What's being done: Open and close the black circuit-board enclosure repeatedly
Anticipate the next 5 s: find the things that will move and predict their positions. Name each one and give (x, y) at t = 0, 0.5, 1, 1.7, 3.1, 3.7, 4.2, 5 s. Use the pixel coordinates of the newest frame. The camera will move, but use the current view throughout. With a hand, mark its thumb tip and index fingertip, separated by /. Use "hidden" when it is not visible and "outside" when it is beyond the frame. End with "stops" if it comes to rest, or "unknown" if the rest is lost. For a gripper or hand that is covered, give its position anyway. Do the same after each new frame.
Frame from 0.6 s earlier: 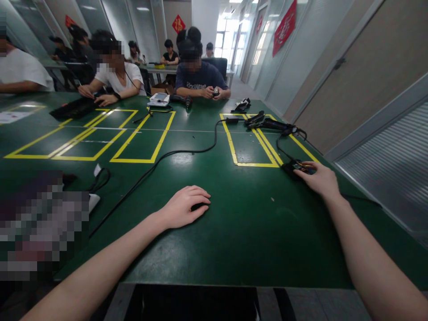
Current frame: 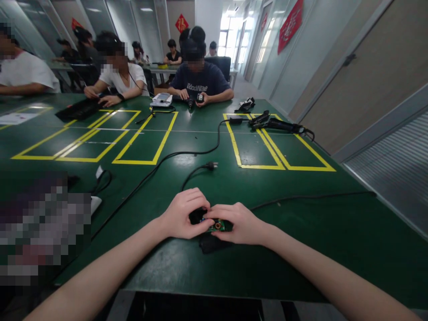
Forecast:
green circuit board with black power cord: (215, 225) (214, 219) (213, 214) (215, 206) (208, 200) (208, 199) (207, 201) (210, 208)
black enclosure base: (211, 243) (212, 214) stops
black enclosure lid: (199, 215) (204, 202) (210, 190) stops
left hand: (213, 219)/(208, 216) (215, 230)/(221, 203) (212, 223)/(221, 192) (199, 207)/(203, 206) (198, 208)/(201, 193) (194, 201)/(200, 192) (186, 192)/(188, 197) (190, 200)/(188, 207)
right hand: (213, 232)/(203, 223) (213, 224)/(207, 216) (217, 221)/(207, 204) (219, 210)/(212, 200) (219, 217)/(215, 191) (228, 200)/(225, 201) (229, 198)/(223, 199) (224, 204)/(226, 207)

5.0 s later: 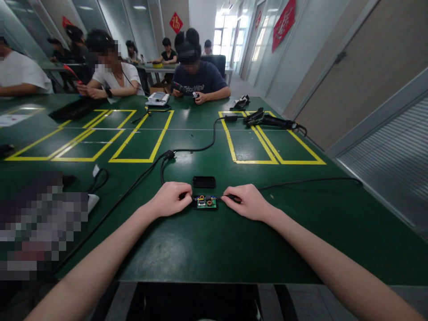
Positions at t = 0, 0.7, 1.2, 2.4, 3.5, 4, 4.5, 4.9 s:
black enclosure lid: (204, 182) (204, 182) (204, 182) (203, 182) (209, 188) (207, 195) (207, 200) (211, 202)
left hand: (188, 196)/(186, 203) (189, 200)/(188, 204) (191, 202)/(190, 204) (198, 195)/(204, 188) (207, 208)/(206, 198) (205, 209)/(197, 201) (205, 213)/(194, 207) (209, 210)/(198, 205)
right hand: (221, 198)/(223, 202) (223, 200)/(219, 201) (220, 199)/(223, 206) (223, 194)/(218, 187) (223, 194)/(213, 183) (221, 199)/(210, 197) (216, 208)/(208, 206) (211, 219)/(202, 199)

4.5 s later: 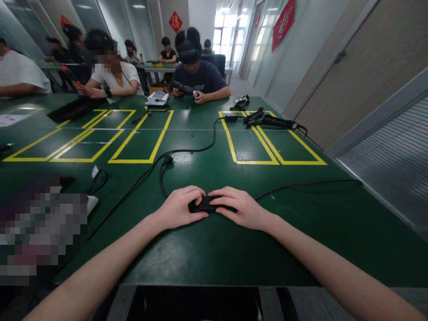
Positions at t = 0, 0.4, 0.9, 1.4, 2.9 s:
black enclosure base: (209, 209) (212, 210) (214, 210) (214, 209) (226, 195)
black enclosure lid: (209, 203) (211, 205) (214, 205) (214, 204) (226, 191)
left hand: (206, 215)/(195, 209) (209, 211)/(199, 206) (210, 216)/(206, 210) (211, 213)/(212, 202) (209, 207)/(214, 185)
right hand: (217, 210)/(209, 207) (212, 220)/(202, 200) (214, 216)/(213, 204) (216, 211)/(210, 201) (223, 194)/(221, 189)

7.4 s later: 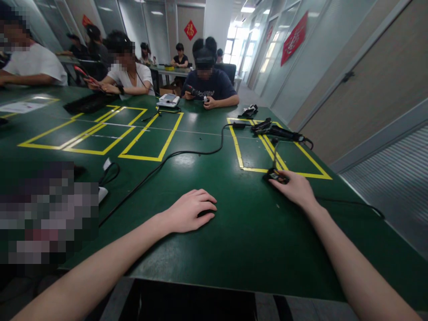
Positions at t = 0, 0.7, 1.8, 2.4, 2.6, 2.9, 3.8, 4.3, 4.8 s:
green circuit board with black power cord: (278, 177) (230, 211) (220, 219) (227, 211) (225, 207) (222, 199) (216, 196) (213, 194) (213, 193)
black enclosure base: (272, 179) (227, 225) (226, 208) stops
black enclosure lid: (274, 172) (223, 197) (221, 183) stops
left hand: (214, 214)/(216, 214) (214, 223)/(225, 204) (206, 218)/(209, 202) (208, 211)/(210, 197) (211, 209)/(209, 198) (211, 211)/(210, 193) (202, 193)/(204, 193) (201, 194)/(203, 190) (201, 194)/(203, 185)
right hand: (262, 183)/(264, 177) (224, 217)/(218, 205) (221, 222)/(213, 212) (221, 215)/(215, 204) (220, 210)/(216, 202) (216, 202)/(215, 197) (219, 202)/(217, 193) (216, 200)/(213, 190) (224, 193)/(221, 183)

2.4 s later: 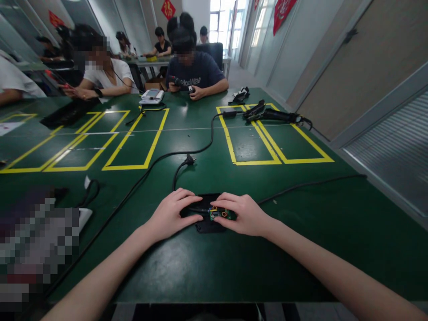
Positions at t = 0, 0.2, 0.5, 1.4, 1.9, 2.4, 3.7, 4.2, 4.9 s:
green circuit board with black power cord: (220, 214) (218, 209) (215, 201) (208, 198) (205, 197) (205, 196) (206, 208) stops
black enclosure lid: (209, 200) (209, 200) (209, 200) (209, 200) (209, 200) (209, 200) (209, 200) (209, 200) (202, 191)
left hand: (200, 217)/(201, 201) (203, 214)/(201, 202) (205, 216)/(201, 195) (192, 198)/(196, 196) (192, 199)/(194, 194) (192, 199)/(194, 189) (190, 195)/(179, 209) (183, 187)/(180, 197) (193, 182)/(193, 179)
right hand: (214, 218)/(208, 207) (213, 214)/(209, 205) (209, 206)/(208, 200) (212, 204)/(209, 194) (209, 202)/(205, 192) (216, 195)/(211, 184) (220, 195)/(235, 205) (224, 186)/(228, 196) (213, 189)/(209, 176)

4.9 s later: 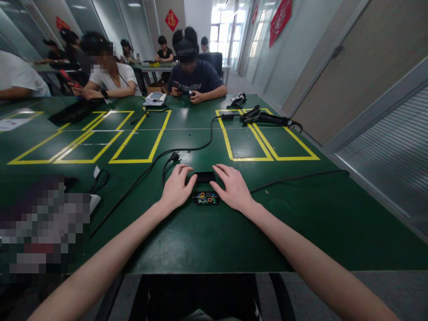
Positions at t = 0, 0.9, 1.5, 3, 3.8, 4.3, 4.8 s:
black enclosure base: (207, 201) (206, 203) (209, 203) (209, 208) (209, 208) (208, 209) (212, 210)
black enclosure lid: (204, 177) (202, 183) (205, 189) (208, 199) (208, 201) (206, 198) (209, 202)
left hand: (194, 175)/(194, 173) (217, 165)/(208, 182) (228, 183)/(215, 190) (218, 200)/(217, 200) (221, 208)/(215, 202) (212, 211)/(212, 202) (210, 214)/(207, 204)
right hand: (213, 182)/(209, 170) (208, 205)/(220, 205) (217, 197)/(231, 204) (223, 184)/(230, 199) (223, 184)/(231, 199) (212, 206)/(215, 205) (210, 216)/(211, 208)

